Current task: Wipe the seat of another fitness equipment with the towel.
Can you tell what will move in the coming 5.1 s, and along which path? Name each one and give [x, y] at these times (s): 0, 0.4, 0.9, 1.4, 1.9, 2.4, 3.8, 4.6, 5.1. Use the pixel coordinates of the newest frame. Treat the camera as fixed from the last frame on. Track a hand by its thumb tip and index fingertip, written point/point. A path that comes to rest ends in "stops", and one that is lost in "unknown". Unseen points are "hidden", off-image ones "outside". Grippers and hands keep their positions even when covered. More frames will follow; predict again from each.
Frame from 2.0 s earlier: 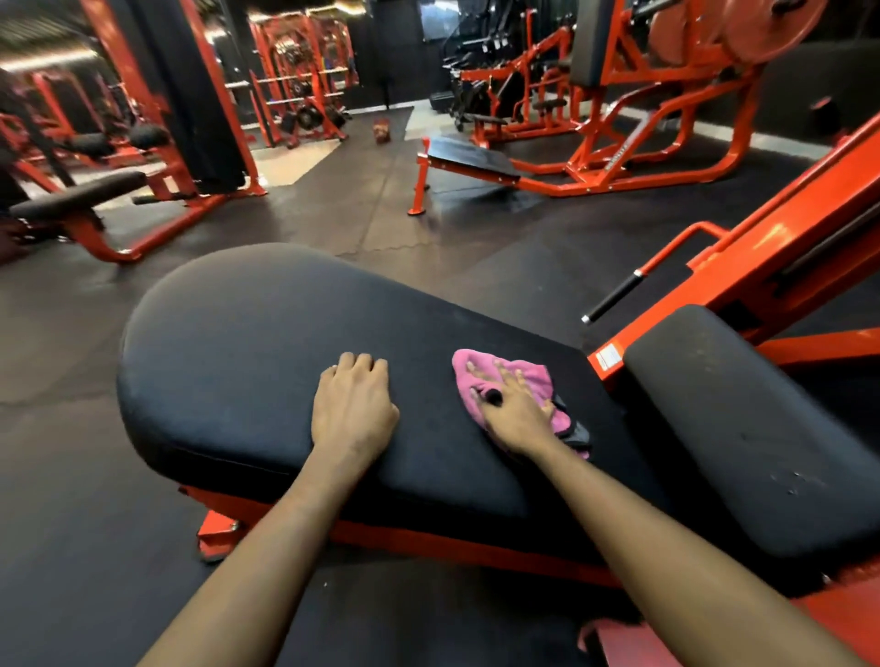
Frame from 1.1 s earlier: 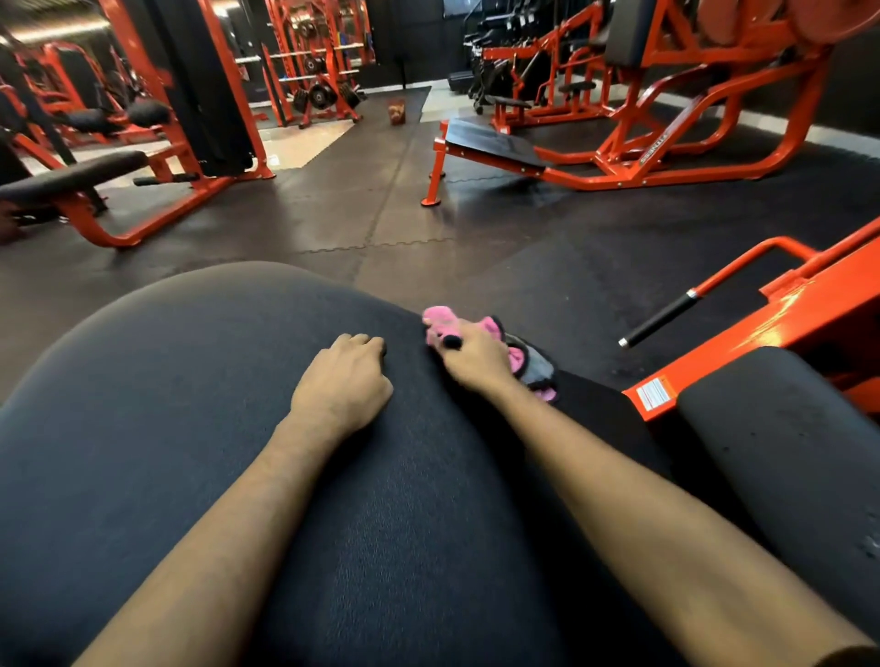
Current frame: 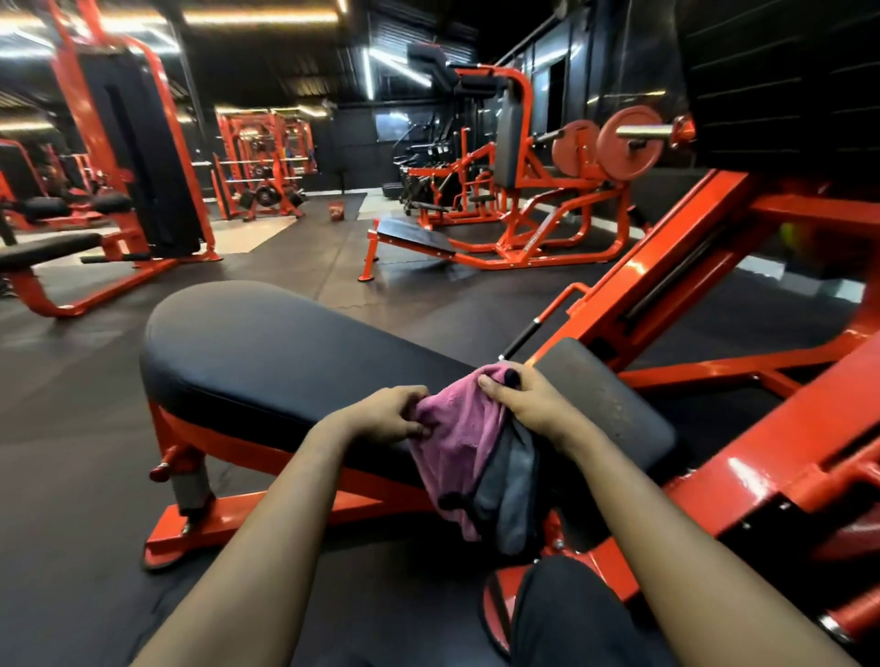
pink and grey towel: [474, 451] [493, 455] [470, 423] [482, 372] [484, 357] [512, 373] [567, 440] [637, 419] [615, 442]
left hand: [427, 435]/[419, 419] [464, 384]/[463, 388] [506, 366]/[479, 352] [414, 330]/[399, 325] [371, 322]/[369, 322] [408, 301]/[384, 327] [545, 397]/[546, 395] [691, 413]/[636, 384] [633, 433]/[610, 411]
right hand: [478, 385]/[483, 394] [536, 435]/[553, 432] [475, 415]/[486, 379] [572, 367]/[587, 371] [605, 319]/[612, 328] [630, 320]/[634, 346] [634, 476]/[631, 460] [718, 449]/[729, 452] [719, 450]/[731, 456]

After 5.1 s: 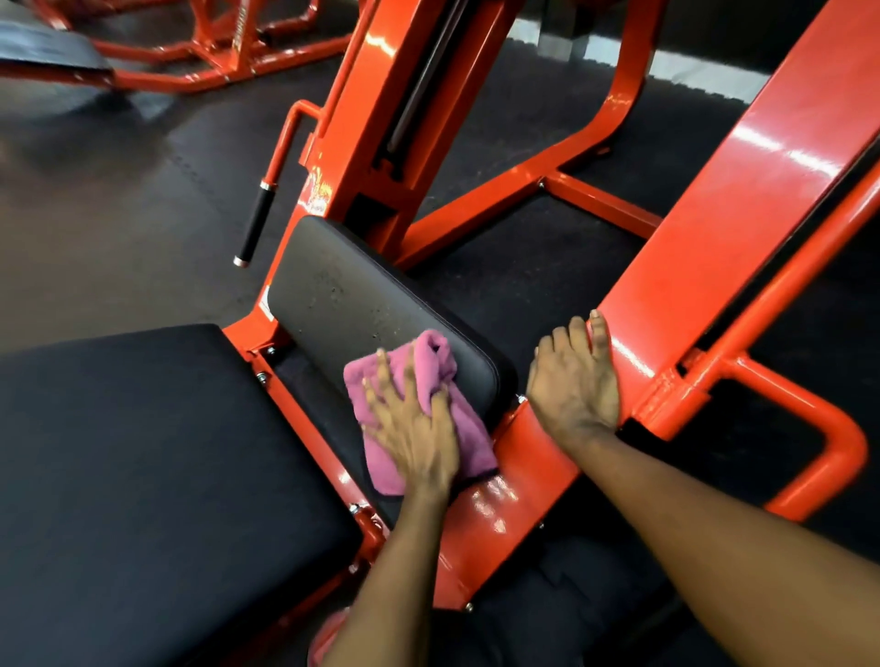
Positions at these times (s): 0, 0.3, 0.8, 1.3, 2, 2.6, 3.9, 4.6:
pink and grey towel: [417, 410] [426, 402] [445, 372] [414, 401] [404, 384] [374, 378] [417, 390] [430, 408]
left hand: [437, 392]/[398, 354] [478, 400]/[436, 352] [496, 372]/[480, 313] [445, 376]/[398, 338] [432, 356]/[391, 325] [391, 361]/[347, 334] [468, 382]/[427, 335] [493, 393]/[450, 351]

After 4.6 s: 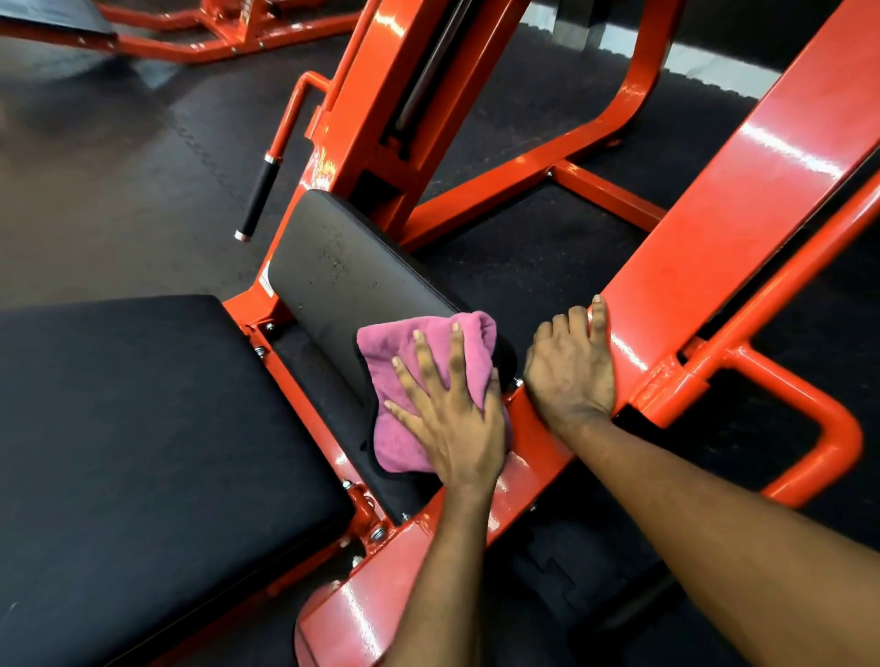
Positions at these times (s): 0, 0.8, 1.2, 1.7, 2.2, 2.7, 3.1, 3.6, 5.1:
pink and grey towel: [429, 385] [391, 404] [376, 306] [350, 274] [336, 262] [319, 311] [329, 335] [312, 310] [313, 236]
left hand: [492, 373]/[451, 330] [409, 383]/[368, 360] [418, 279]/[393, 244] [395, 246]/[367, 222] [379, 227]/[357, 207] [326, 279]/[287, 277] [340, 301]/[304, 296] [333, 290]/[290, 276] [348, 208]/[339, 189]
right hand: [544, 345]/[559, 343] [534, 320]/[541, 333] [467, 290]/[479, 313] [469, 290]/[470, 314] [465, 285]/[466, 309] [407, 241]/[418, 265] [407, 241]/[419, 263] [411, 239]/[421, 272] [408, 239]/[414, 265]

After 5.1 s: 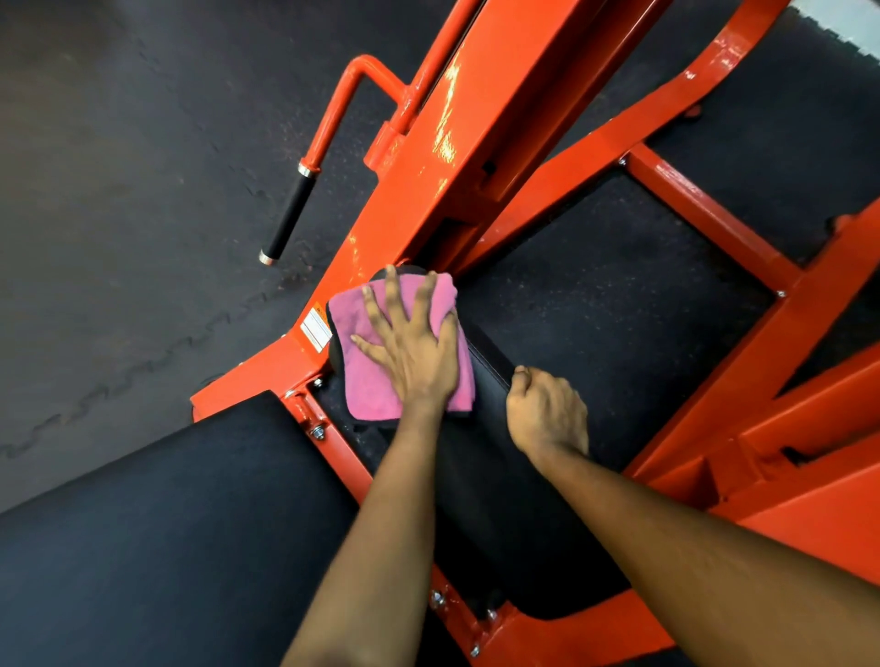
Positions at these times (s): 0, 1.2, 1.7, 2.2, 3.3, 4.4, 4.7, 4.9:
pink and grey towel: [401, 344] [348, 374] [398, 292] [384, 289] [357, 314] [346, 374] [343, 392] [345, 370]
left hand: [446, 311]/[429, 274] [343, 358]/[328, 345] [456, 296]/[456, 262] [449, 286]/[451, 282] [369, 287]/[370, 278] unknown

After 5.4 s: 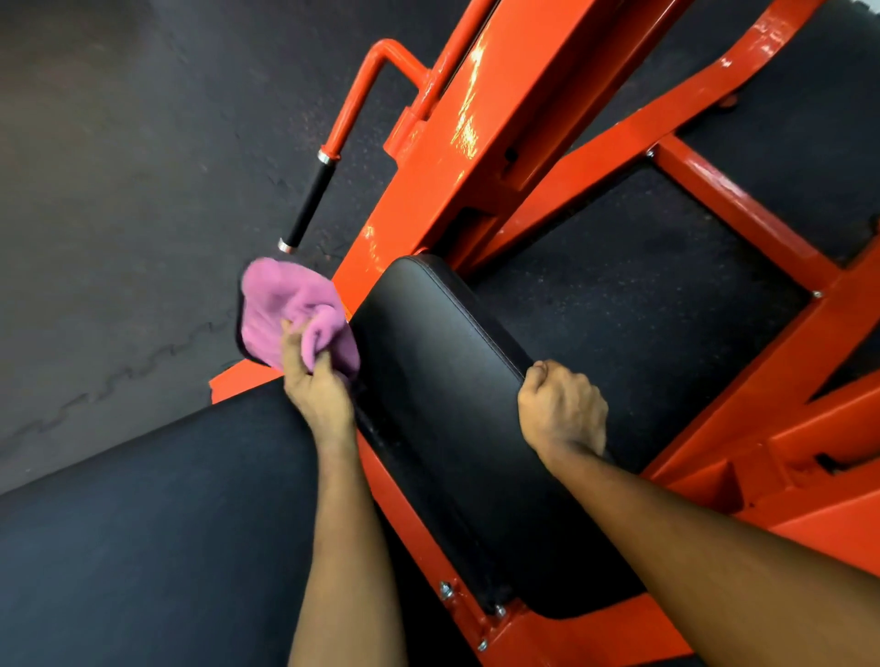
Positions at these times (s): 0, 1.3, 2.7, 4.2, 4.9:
pink and grey towel: [294, 316] [339, 348] [435, 496] [610, 552] outside
left hand: [328, 357]/[321, 326] [348, 349]/[347, 335] [448, 496]/[445, 473] [600, 629]/[633, 596] outside
right hand: [542, 359]/[538, 379] [543, 358]/[538, 379] [603, 429]/[597, 436] [783, 555]/[822, 511] [781, 569]/[807, 511]

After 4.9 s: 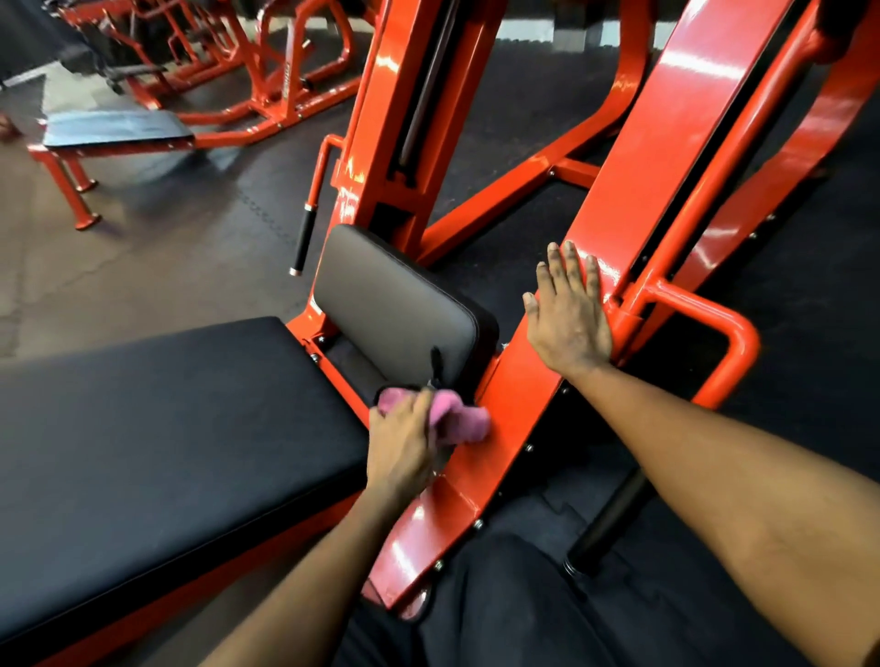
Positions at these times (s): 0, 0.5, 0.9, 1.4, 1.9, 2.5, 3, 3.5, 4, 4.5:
pink and grey towel: [437, 414] [457, 344] [453, 350] [414, 247] [416, 279] [407, 273] [389, 253] [357, 232] [338, 230] [332, 231]
left hand: [434, 423]/[443, 403] [504, 354]/[497, 312] [478, 394]/[486, 372] [443, 273]/[447, 234] [456, 298]/[459, 280] [443, 281]/[451, 267] [428, 268]/[434, 266] [388, 252]/[397, 242] [370, 221]/[372, 224] [354, 217]/[356, 215]
right hand: [532, 295]/[551, 263] [535, 286]/[546, 267] [530, 292]/[543, 270] [537, 294]/[550, 261] [539, 295]/[549, 254] [511, 295]/[527, 270] [459, 280]/[468, 303] [430, 258]/[436, 280] stops

